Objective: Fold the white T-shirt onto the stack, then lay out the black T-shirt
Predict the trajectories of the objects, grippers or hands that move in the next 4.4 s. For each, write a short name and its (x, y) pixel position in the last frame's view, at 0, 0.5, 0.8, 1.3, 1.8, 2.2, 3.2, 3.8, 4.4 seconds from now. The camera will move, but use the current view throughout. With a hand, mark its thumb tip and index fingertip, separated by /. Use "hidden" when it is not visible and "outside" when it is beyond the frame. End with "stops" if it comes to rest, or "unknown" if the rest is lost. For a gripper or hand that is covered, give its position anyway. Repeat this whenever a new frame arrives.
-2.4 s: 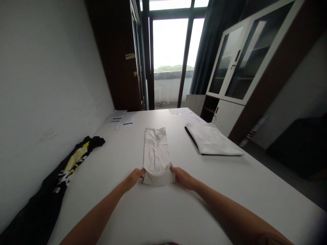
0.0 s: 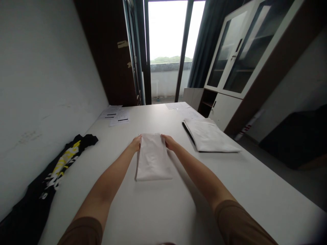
white T-shirt: (154, 157) (153, 157) (154, 157) (154, 159) (152, 159) (153, 159) (155, 158) (157, 165) (157, 165)
right hand: (161, 135)/(158, 138) (162, 137)/(162, 138) (162, 136)/(162, 135) (155, 143)/(152, 140) (155, 143)/(155, 138) (153, 143)/(149, 139) (157, 142)/(158, 139) (151, 145)/(150, 140) (144, 142)/(142, 139)

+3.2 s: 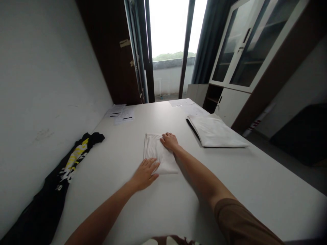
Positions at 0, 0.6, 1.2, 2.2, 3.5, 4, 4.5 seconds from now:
white T-shirt: (160, 154) (162, 160) (163, 161) (160, 161) (158, 160) (162, 160) (161, 162)
left hand: (158, 175)/(161, 165) (162, 181)/(159, 181) (162, 178)/(159, 180) (162, 179)/(159, 179) (162, 179)/(159, 179) (156, 171)/(158, 164) (155, 166)/(151, 154)
right hand: (161, 139)/(163, 136) (155, 142)/(154, 137) (149, 140)/(147, 136) (147, 140)/(144, 139) (147, 138)/(145, 138) (154, 135)/(153, 133) (165, 139)/(167, 135)

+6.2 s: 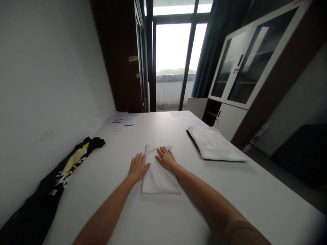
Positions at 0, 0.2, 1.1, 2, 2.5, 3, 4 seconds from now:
white T-shirt: (159, 171) (161, 172) (153, 164) (153, 163) (155, 165) stops
left hand: (149, 164)/(146, 156) (156, 170)/(157, 159) (148, 163)/(147, 155) (165, 190)/(176, 185) (172, 199)/(180, 187) (170, 196)/(176, 184) (163, 177)/(170, 175)

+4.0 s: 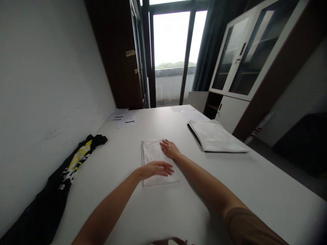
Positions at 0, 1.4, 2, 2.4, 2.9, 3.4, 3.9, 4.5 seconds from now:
left hand: (165, 168)/(172, 167) (152, 159)/(151, 149) (150, 157)/(147, 150) (149, 157)/(146, 149) (152, 158)/(152, 151) (154, 162)/(158, 156) (156, 164)/(160, 158) (152, 158)/(151, 151)
right hand: (162, 148)/(160, 144) (158, 153)/(156, 146) (160, 150)/(158, 145) (160, 150)/(159, 145) (160, 150)/(158, 145) (161, 148)/(159, 145) (164, 146)/(166, 144) (160, 151)/(160, 145)

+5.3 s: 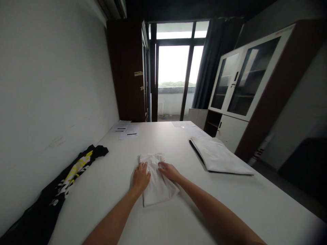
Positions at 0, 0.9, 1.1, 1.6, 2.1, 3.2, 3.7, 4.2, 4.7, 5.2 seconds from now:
white T-shirt: (157, 180) (156, 178) (157, 179) (156, 178) (164, 163) (180, 154) (220, 137) (215, 151) stops
left hand: (148, 171)/(147, 162) (148, 164)/(150, 164) (145, 163)/(146, 161) (141, 161)/(147, 162) (140, 161)/(144, 162) (146, 164)/(149, 166) (153, 167)/(156, 169) (154, 168)/(156, 169) stops

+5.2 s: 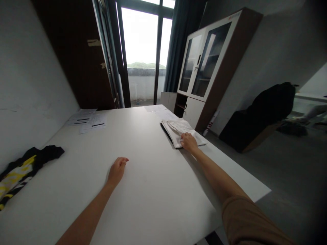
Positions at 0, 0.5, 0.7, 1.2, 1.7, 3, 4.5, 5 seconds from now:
black T-shirt with yellow print: (16, 175) (16, 175) (16, 175) (16, 175) (16, 175) (9, 179) (115, 166) (132, 167)
black garment with gray logo: hidden hidden hidden hidden hidden outside (87, 183) (101, 185)
left hand: (125, 159)/(128, 161) (126, 160)/(129, 162) (126, 160)/(129, 162) (127, 161)/(129, 163) (127, 161)/(129, 162) (9, 190)/outside (105, 157)/(103, 158) (111, 164)/(114, 163)
right hand: (183, 142)/(182, 138) (182, 140)/(180, 140) (196, 135)/(196, 135) (194, 135)/(195, 134) (198, 135)/(199, 133) (163, 146)/(162, 143) (118, 158)/(121, 159) (129, 148)/(131, 145)

